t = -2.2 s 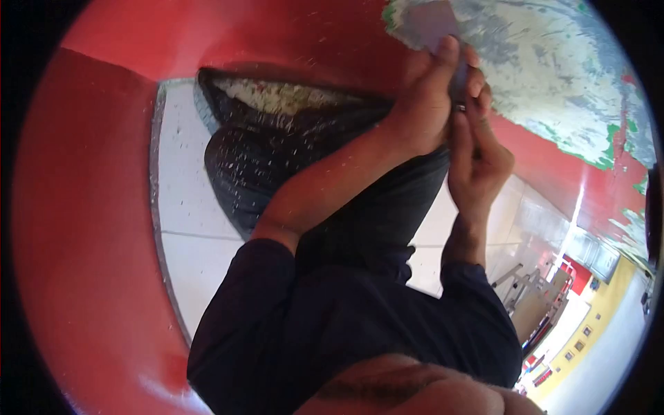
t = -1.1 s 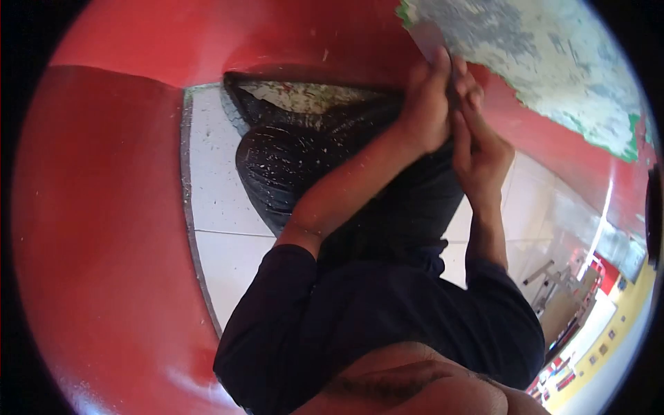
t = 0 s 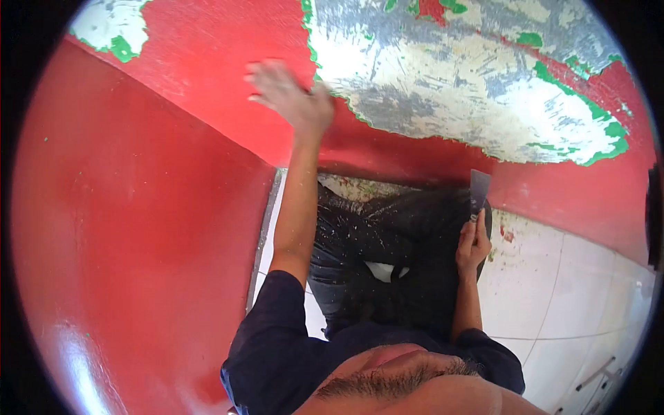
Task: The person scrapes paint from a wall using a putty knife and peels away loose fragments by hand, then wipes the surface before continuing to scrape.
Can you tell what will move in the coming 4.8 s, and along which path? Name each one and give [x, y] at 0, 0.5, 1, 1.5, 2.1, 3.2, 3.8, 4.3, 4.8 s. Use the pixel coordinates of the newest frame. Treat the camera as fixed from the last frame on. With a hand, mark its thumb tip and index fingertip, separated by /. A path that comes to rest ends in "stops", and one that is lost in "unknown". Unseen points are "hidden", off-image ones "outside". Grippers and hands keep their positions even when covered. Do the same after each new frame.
metal putty knife with wooden handle: [476, 203] [475, 202] [465, 163] [442, 148] [511, 223] [384, 139] [370, 143] [377, 144] [385, 140]
left hand: [330, 80]/[283, 63] [405, 58]/[408, 17] [452, 140]/[465, 132] [440, 127]/[451, 147] [452, 192]/[463, 182] [382, 141]/[390, 137] [374, 143]/[375, 141] [385, 143]/[386, 148] [394, 141]/[392, 143]
right hand: [472, 224]/[481, 208] [470, 223]/[479, 208] [464, 193]/[460, 168] [439, 180]/[438, 166] [500, 234]/[494, 225] [411, 160]/[399, 148] [394, 166]/[373, 153] [394, 167]/[375, 153] [410, 165]/[387, 147]

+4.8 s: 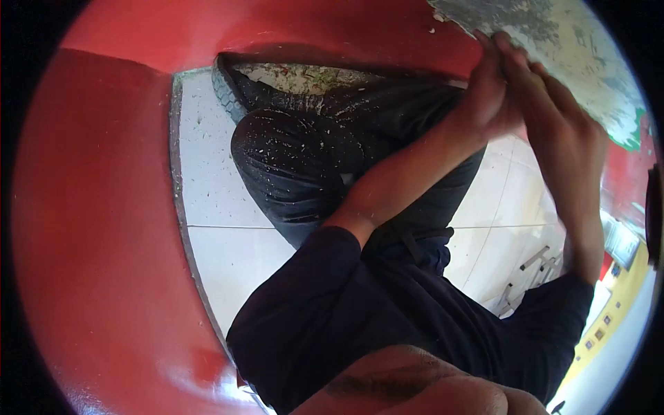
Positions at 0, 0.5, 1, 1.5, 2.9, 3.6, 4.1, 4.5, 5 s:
metal putty knife with wooden handle: [488, 41] [503, 80] [543, 97] [520, 100] [514, 65] [477, 47] [477, 49] [491, 60] [483, 59]
left hand: [487, 45]/[501, 52] [468, 70]/[478, 80] [439, 21]/[447, 17] [275, 187]/[270, 186] [504, 61]/[532, 61] [479, 43]/[498, 61] [483, 39]/[498, 47] [491, 38]/[508, 42] [485, 34]/[501, 35]
right hand: [534, 102]/[511, 64] [531, 117]/[523, 88] [543, 127]/[553, 103] [530, 129]/[535, 100] [538, 97]/[530, 83] [521, 94]/[495, 65] [530, 96]/[508, 75] [536, 95]/[518, 76] [537, 82]/[509, 58]

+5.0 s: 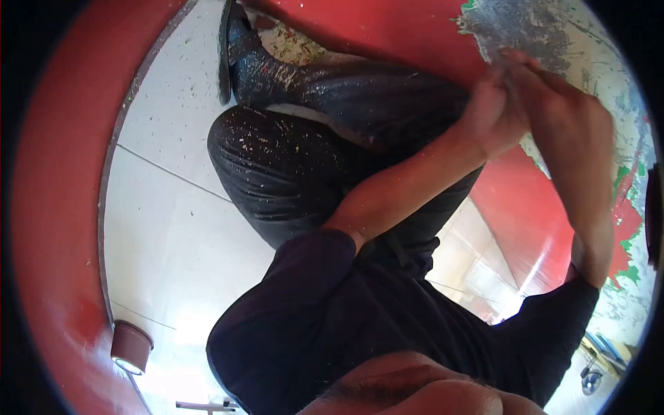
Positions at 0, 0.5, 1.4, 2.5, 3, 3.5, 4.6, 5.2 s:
metal putty knife with wooden handle: [498, 62] [494, 58] [487, 33] [484, 34] [484, 38] [490, 35] [484, 40] [550, 109]
left hand: [506, 48]/[521, 51] [490, 47]/[508, 50] [497, 39]/[516, 42] [493, 39]/[516, 42] [493, 39]/[521, 50] [485, 31]/[512, 41] [472, 45]/[505, 48] [460, 23]/[452, 12]
right hand: [544, 92]/[525, 63] [536, 91]/[515, 61] [522, 70]/[509, 50] [524, 82]/[511, 64] [532, 75]/[517, 57] [532, 73]/[525, 60] [509, 74]/[508, 66] [540, 136]/[549, 120]

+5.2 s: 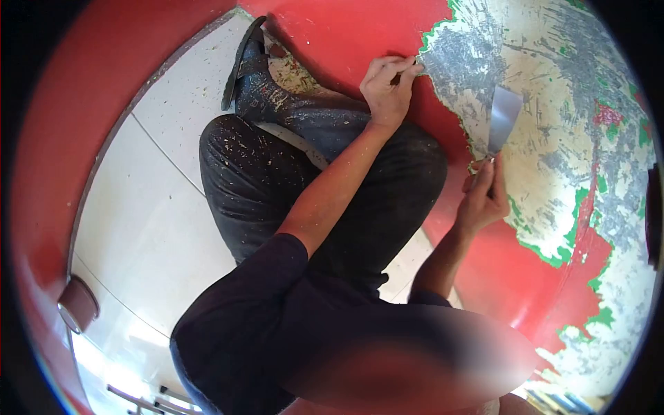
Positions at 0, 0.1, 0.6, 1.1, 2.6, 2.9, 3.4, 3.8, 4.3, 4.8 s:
metal putty knife with wooden handle: [496, 140] [484, 139] [468, 144] [466, 140] [423, 93] [411, 94] [413, 98] [419, 101] [416, 107] [418, 100]
left hand: [415, 65]/[408, 56] [415, 66]/[409, 60] [372, 63]/[375, 65] [392, 58]/[390, 61] [423, 96]/[440, 112] [409, 96]/[426, 114] [411, 98]/[426, 115] [411, 94]/[426, 115] [407, 105]/[421, 122] [411, 93]/[425, 113]
right hand: [484, 166]/[495, 151] [473, 165]/[482, 151] [457, 167]/[469, 154] [455, 165]/[466, 152] [427, 131]/[424, 110] [407, 141]/[411, 113] [406, 140]/[409, 116] [404, 140]/[410, 118] [402, 147]/[405, 134] [407, 134]/[408, 123]

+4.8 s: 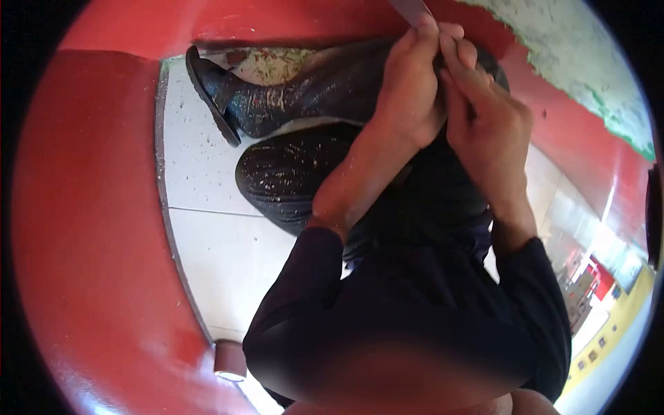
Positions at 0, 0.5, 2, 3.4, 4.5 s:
metal putty knife with wooden handle: [425, 17] [444, 12] [521, 82] [521, 77] [529, 84]
left hand: [408, 11]/[445, 26] outside/[458, 10] outside unknown
right hand: [443, 73]/[437, 58] [458, 59]/[445, 33] [514, 105]/[526, 87] [516, 102]/[526, 82] [522, 106]/[536, 89]

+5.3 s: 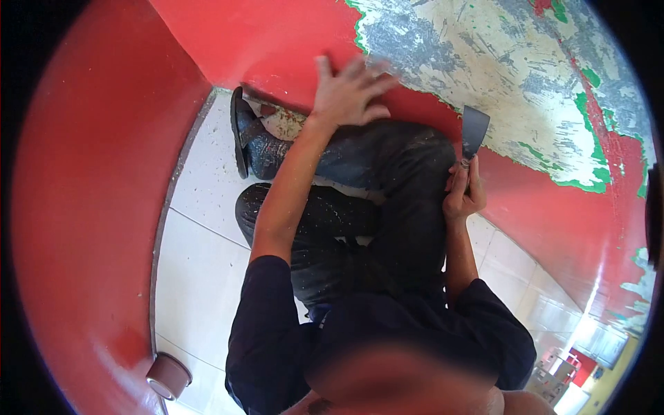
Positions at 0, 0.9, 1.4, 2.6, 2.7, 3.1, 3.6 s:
metal putty knife with wooden handle: [469, 150] [472, 154] [479, 155] [481, 163] [482, 164] [483, 151] [439, 140]
left hand: [369, 81]/[353, 55] [350, 146]/[345, 126] [325, 167]/[310, 147] [244, 305]/[232, 304] [259, 307]/[245, 304] [293, 305]/[279, 292] [305, 310]/[290, 296]
right hand: [464, 172]/[475, 154] [465, 173]/[477, 157] [472, 177]/[482, 161] [476, 181]/[487, 165] [476, 182]/[488, 166] [477, 170]/[490, 154] [447, 161]/[452, 152]

